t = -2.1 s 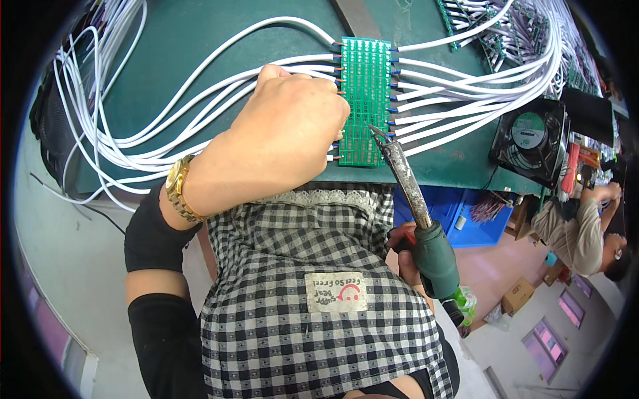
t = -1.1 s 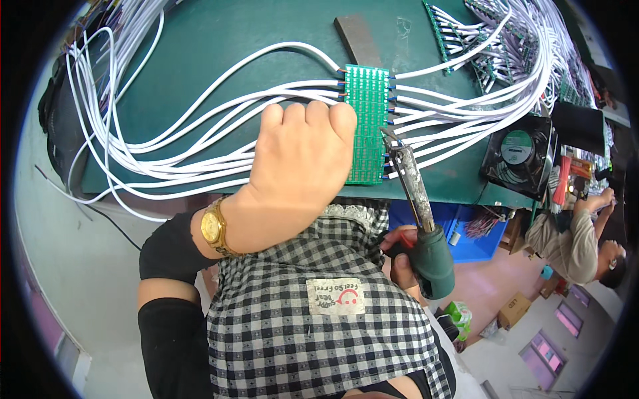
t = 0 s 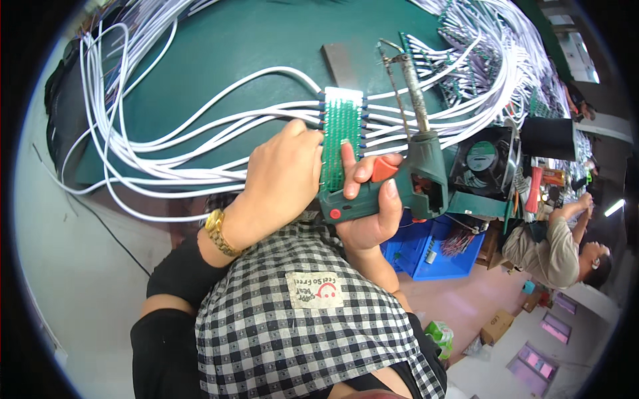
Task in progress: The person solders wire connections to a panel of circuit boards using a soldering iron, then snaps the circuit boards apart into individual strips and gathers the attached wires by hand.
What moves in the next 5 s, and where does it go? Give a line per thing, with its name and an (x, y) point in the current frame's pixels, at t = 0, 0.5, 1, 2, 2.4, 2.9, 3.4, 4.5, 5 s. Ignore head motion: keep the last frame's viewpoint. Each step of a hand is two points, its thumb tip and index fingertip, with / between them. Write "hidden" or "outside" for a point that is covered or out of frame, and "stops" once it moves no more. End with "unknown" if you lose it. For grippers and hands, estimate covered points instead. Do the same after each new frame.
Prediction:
green soldering gun: (421, 160) (425, 154) (425, 145) (423, 145) (425, 144) (424, 146) (426, 146) (429, 160) (410, 229)
bunch of white wires: (195, 155) (202, 152) (199, 149) (194, 154) (199, 153) (196, 156) (180, 153) (182, 159) (191, 151)
left hand: (319, 152)/(319, 144) (311, 155)/(322, 144) (312, 158)/(323, 154) (313, 164)/(328, 143) (316, 162)/(321, 157) (323, 170)/(317, 149) (311, 167)/(312, 161) (317, 155)/(314, 150) (309, 157)/(308, 151)
right hand: (390, 184)/(387, 155) (396, 174)/(393, 149) (395, 171)/(392, 143) (403, 165)/(393, 139) (407, 167)/(394, 140) (405, 169)/(395, 142) (405, 173)/(395, 144) (399, 191)/(394, 157) (370, 244)/(381, 222)

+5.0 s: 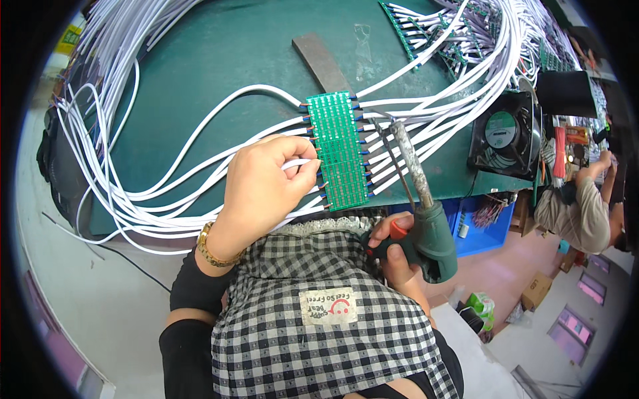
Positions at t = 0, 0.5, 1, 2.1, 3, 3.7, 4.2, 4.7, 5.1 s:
green soldering gun: (430, 224) (418, 248) (402, 249) (411, 255) (429, 231) (448, 166) (451, 159) (475, 179) (476, 174)
green circuit board panel: (337, 150) (337, 150) (337, 150) (337, 150) (337, 150) (347, 152) (355, 155) (353, 166) (354, 164)
bunch of white wires: (185, 190) (184, 195) (187, 195) (190, 191) (177, 190) (178, 191) (197, 191) (200, 195) (208, 193)
left hand: (308, 166)/(306, 159) (308, 168)/(307, 164) (311, 168)/(307, 163) (312, 169)/(307, 163) (297, 143)/(304, 133) (314, 171)/(321, 162) (333, 185)/(332, 171) (329, 187)/(350, 187) (337, 188)/(358, 182)
right hand: (389, 248)/(399, 219) (385, 266)/(390, 247) (371, 273)/(373, 254) (378, 267)/(387, 249) (393, 248)/(391, 232) (426, 210)/(408, 170) (422, 191)/(409, 155) (444, 213)/(434, 169) (443, 212)/(433, 166)

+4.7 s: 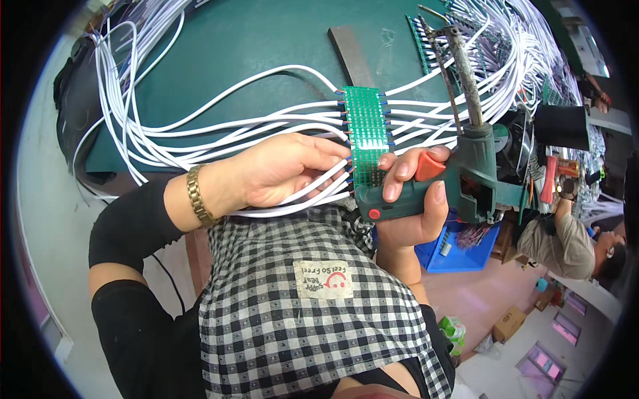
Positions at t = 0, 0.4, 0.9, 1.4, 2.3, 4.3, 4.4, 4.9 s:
green soldering gun: (471, 160) (472, 155) (460, 147) (443, 133) (440, 129) (393, 245) (394, 246) (410, 250)
green circuit board panel: (366, 137) (368, 136) (364, 130) (356, 121) (351, 125) (348, 134) stops
left hand: (339, 157)/(357, 163) (345, 159)/(364, 160) (347, 170)/(351, 164) (325, 175)/(335, 159) (324, 165)/(334, 155) (324, 154)/(332, 145) stops
right hand: (443, 188)/(437, 148) (442, 186)/(436, 145) (432, 174)/(423, 138) (415, 158)/(408, 126) (408, 155)/(407, 123) (365, 265)/(372, 245) (365, 265)/(371, 245) (376, 265)/(377, 248)

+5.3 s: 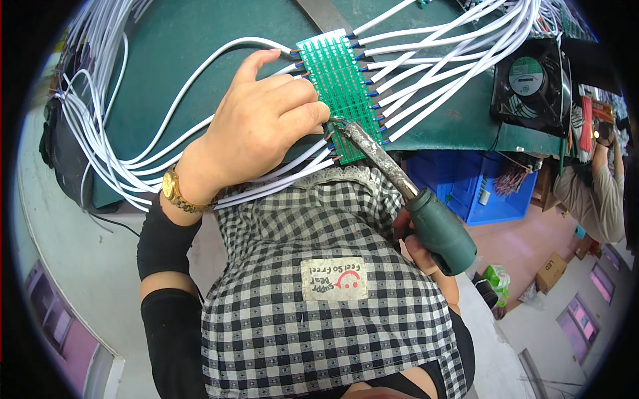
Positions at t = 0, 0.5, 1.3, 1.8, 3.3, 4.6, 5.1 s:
green soldering gun: (429, 212) (448, 212) (440, 208) (447, 214) (436, 205) (457, 205) (462, 182)
bunch of white wires: (170, 160) (169, 160) (170, 161) (171, 161) (171, 162) (173, 161) (188, 158)
left hand: (315, 127)/(319, 116) (316, 127)/(318, 116) (315, 127)/(319, 116) (315, 127)/(319, 116) (317, 126)/(321, 115) (316, 132)/(320, 116) (306, 169)/(316, 157)
right hand: (398, 244)/(405, 211) (411, 237)/(410, 217) (401, 238)/(402, 216) (418, 241)/(414, 212) (410, 237)/(404, 209) (420, 237)/(417, 203) (425, 217)/(418, 177)

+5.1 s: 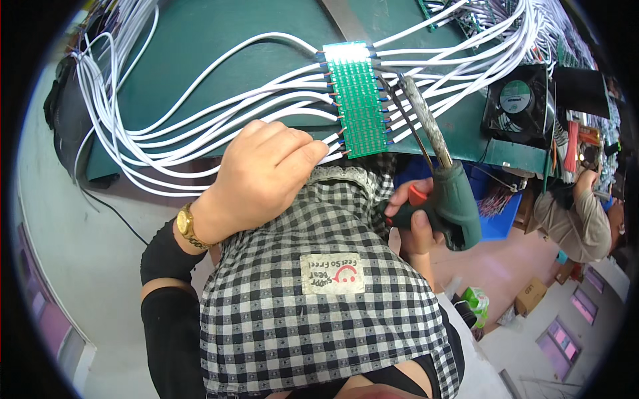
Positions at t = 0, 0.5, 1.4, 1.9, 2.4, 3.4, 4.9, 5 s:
green soldering gun: (451, 188) (458, 121) (447, 105) (437, 99) (435, 102) (437, 102) (413, 229) (413, 229)
bunch of white wires: (200, 135) (211, 129) (209, 131) (216, 126) (198, 129) (206, 131) stops
left hand: (310, 162)/(322, 150) (324, 147)/(330, 137) (320, 160)/(319, 150) (331, 165)/(323, 149) (305, 134)/(323, 118) (335, 142)/(327, 136) (325, 145)/(310, 144) (323, 146)/(307, 143)
right hand: (415, 217)/(410, 182) (436, 151)/(421, 117) (435, 135)/(423, 104) (415, 136)/(411, 103) (416, 137)/(408, 104) (404, 145)/(403, 109) (382, 249)/(381, 230) (382, 250)/(380, 230)

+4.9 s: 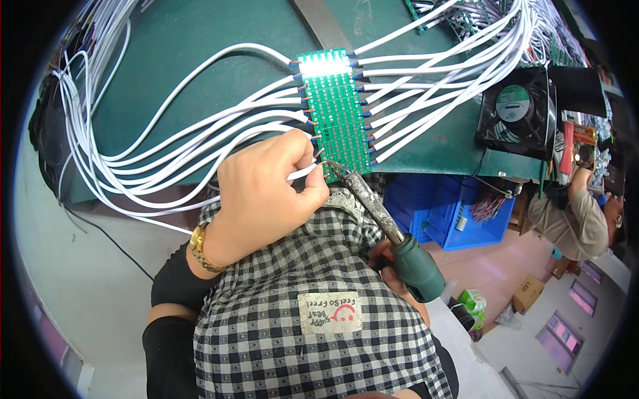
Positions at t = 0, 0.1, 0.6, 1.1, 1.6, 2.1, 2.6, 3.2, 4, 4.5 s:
green soldering gun: (408, 254) (408, 254) (409, 251) (435, 256) (508, 259) (580, 218) (571, 172) (603, 137) stops
green circuit board panel: (335, 115) (335, 115) (335, 115) (335, 115) (335, 115) (335, 115) (335, 115) (338, 128) (328, 111) (309, 93)
bunch of white wires: (185, 160) (185, 161) (186, 157) (184, 160) (189, 146) (172, 181) (117, 159) (133, 180) (127, 193) (101, 206)
left hand: (312, 168)/(295, 168) (309, 169)/(291, 168) (310, 168)/(291, 164) (309, 171)/(291, 167) (305, 165)/(288, 161) (277, 182)/(273, 177) (256, 102)/(261, 68) (296, 104)/(289, 108) (280, 73)/(292, 93) (265, 43)/(265, 67)
right hand: (376, 270)/(374, 250) (375, 271)/(373, 251) (372, 269)/(377, 247) (398, 272)/(395, 247) (453, 258)/(467, 234) (545, 204)/(545, 193) (549, 146)/(542, 145) (570, 210)/(571, 204) (461, 103)/(477, 61) (306, 27)/outside

